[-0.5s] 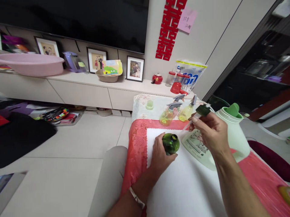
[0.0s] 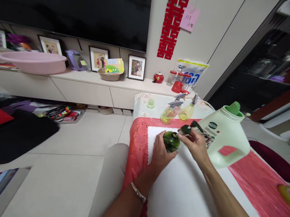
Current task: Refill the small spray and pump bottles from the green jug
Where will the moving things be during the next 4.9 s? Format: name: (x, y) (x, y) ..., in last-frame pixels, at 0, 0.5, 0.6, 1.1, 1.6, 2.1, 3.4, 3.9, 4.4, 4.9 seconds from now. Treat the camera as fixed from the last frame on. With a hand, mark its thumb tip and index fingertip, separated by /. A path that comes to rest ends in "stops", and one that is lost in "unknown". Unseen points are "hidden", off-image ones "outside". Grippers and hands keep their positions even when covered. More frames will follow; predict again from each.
dark pump head with tube: (188, 128) (186, 132) (184, 131) (179, 134) (177, 132) (178, 131) (180, 133) (180, 134) (179, 133) (178, 131)
right hand: (178, 135)/(180, 132) (176, 136)/(177, 126) (177, 136)/(177, 124) (175, 138)/(174, 128) (177, 137)/(178, 122) (175, 136)/(179, 121) (174, 138)/(190, 118) (174, 139)/(186, 117) stops

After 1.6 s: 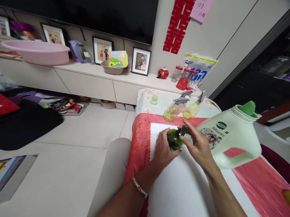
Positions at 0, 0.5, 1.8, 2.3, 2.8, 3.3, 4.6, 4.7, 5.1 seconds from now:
right hand: (181, 136)/(184, 120) (179, 135)/(184, 119) (179, 136)/(196, 117) (178, 137)/(192, 115) (176, 136)/(190, 116) (177, 136)/(191, 115) (178, 137)/(188, 119) (177, 136)/(186, 118) (178, 138)/(179, 130)

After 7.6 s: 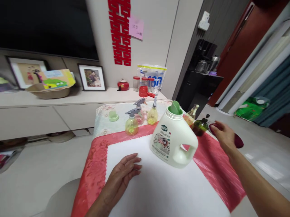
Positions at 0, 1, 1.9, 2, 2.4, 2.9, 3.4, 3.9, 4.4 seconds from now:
yellow-green clear spray bottle: (131, 126) (131, 126) (131, 155) (132, 155) (129, 157) (133, 162) (137, 167) (134, 165) (132, 163)
grey spray head with pale green trigger: (133, 113) (132, 112) (132, 139) (132, 139) (120, 141) (135, 150) (132, 145) (134, 144) (129, 143)
left hand: (134, 161)/(137, 155) (131, 165)/(134, 155) (134, 163)/(118, 149) (134, 163)/(118, 149) (133, 164)/(123, 150) unknown
right hand: (212, 121)/(214, 121) (127, 115)/(131, 110) (130, 141)/(130, 130) (136, 138)/(138, 128) (132, 146)/(127, 142) (124, 161)/(129, 146) (126, 160)/(127, 144) (131, 148)/(140, 129) (120, 158)/(125, 150)

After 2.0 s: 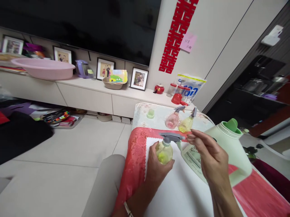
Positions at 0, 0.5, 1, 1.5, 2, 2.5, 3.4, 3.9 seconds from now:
yellow-green clear spray bottle: (164, 153) (163, 154) (167, 159) (171, 165) (168, 162) (165, 160) (167, 159) (163, 153)
grey spray head with pale green trigger: (172, 139) (164, 137) (182, 149) (179, 143) (178, 143) (175, 141) (172, 139) (217, 102)
right hand: (192, 139)/(190, 131) (180, 145)/(172, 140) (172, 154)/(175, 144) (176, 154)/(173, 141) (180, 146)/(181, 133) (170, 150)/(173, 146) (170, 149)/(170, 144) (207, 116)/(206, 114)

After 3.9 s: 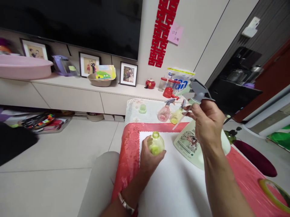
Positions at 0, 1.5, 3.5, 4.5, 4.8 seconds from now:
large pale green detergent jug: (196, 140) (196, 140) hidden (208, 160) (200, 161)
yellow-green clear spray bottle: (156, 145) (158, 146) (162, 148) stops
grey spray head with pale green trigger: (198, 90) (158, 131) stops
left hand: (162, 150)/(151, 137) (164, 153)/(154, 138) (166, 158)/(157, 139) stops
right hand: (190, 105)/(191, 103) (220, 151)/(227, 143) unknown

